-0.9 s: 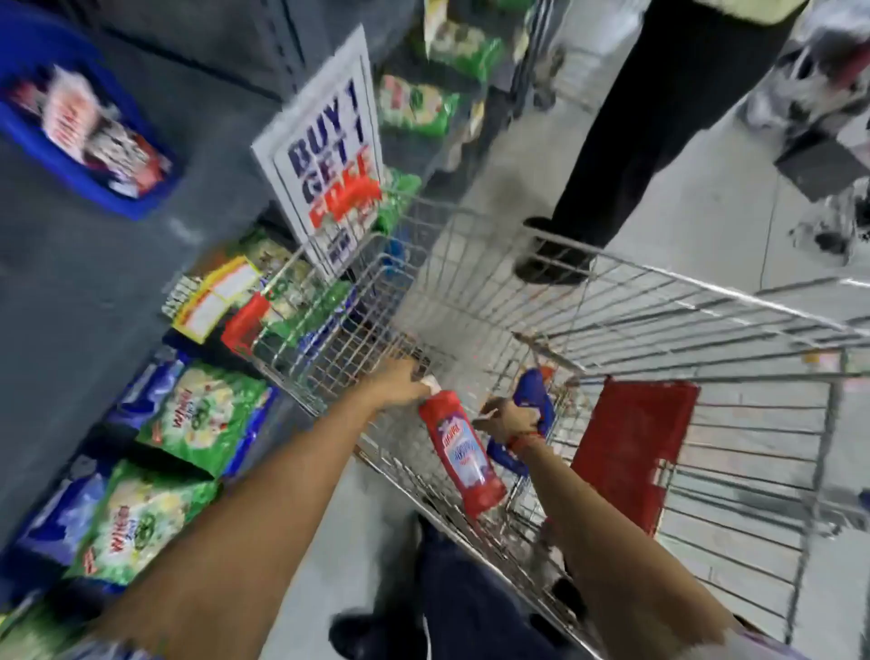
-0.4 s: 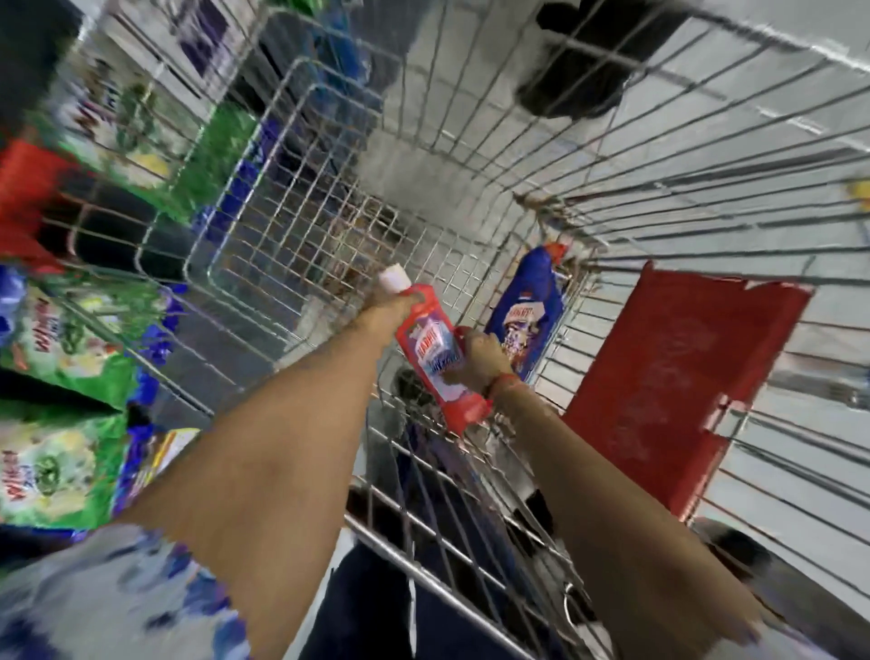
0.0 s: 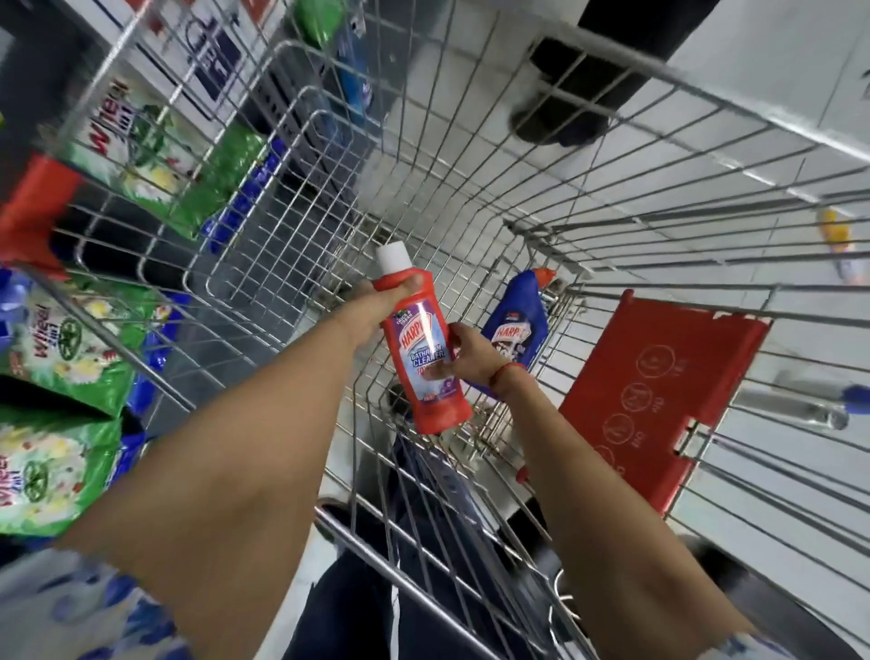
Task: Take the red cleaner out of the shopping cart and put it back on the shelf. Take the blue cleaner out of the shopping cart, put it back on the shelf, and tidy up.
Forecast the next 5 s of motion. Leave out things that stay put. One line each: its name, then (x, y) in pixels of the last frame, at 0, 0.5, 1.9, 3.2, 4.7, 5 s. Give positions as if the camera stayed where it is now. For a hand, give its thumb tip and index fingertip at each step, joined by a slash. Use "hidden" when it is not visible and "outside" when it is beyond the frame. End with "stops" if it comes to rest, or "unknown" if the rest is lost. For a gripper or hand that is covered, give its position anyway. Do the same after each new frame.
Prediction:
red Harpic cleaner bottle: (420, 347) (206, 336) hidden hidden hidden hidden
blue Harpic cleaner bottle: (514, 327) (514, 327) hidden (501, 365) (455, 299) (357, 191)
left hand: (425, 279)/(411, 292) (161, 142)/(198, 165) unknown
right hand: (428, 378)/(436, 343) (286, 363)/(261, 311) outside (476, 361)/(494, 353) (501, 300)/(478, 303) (412, 181)/(373, 199)

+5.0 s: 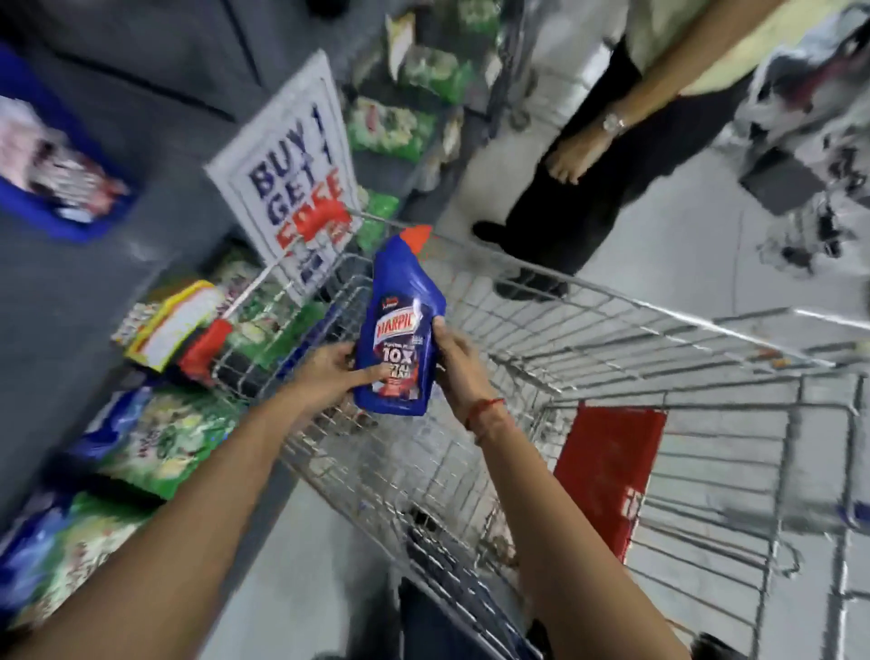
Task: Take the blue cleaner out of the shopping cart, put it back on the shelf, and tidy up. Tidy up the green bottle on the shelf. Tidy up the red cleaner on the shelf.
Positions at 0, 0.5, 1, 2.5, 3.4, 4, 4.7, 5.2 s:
blue Harpic cleaner bottle: (398, 329) outside outside outside outside stops
blue Harpic cleaner bottle: (80, 136) (80, 136) (80, 136) (37, 125) outside stops
left hand: (387, 372)/(383, 357) outside outside outside outside outside outside unknown
right hand: (429, 323)/(409, 332) outside outside (51, 238)/(113, 146) (35, 394)/(49, 338) outside outside outside

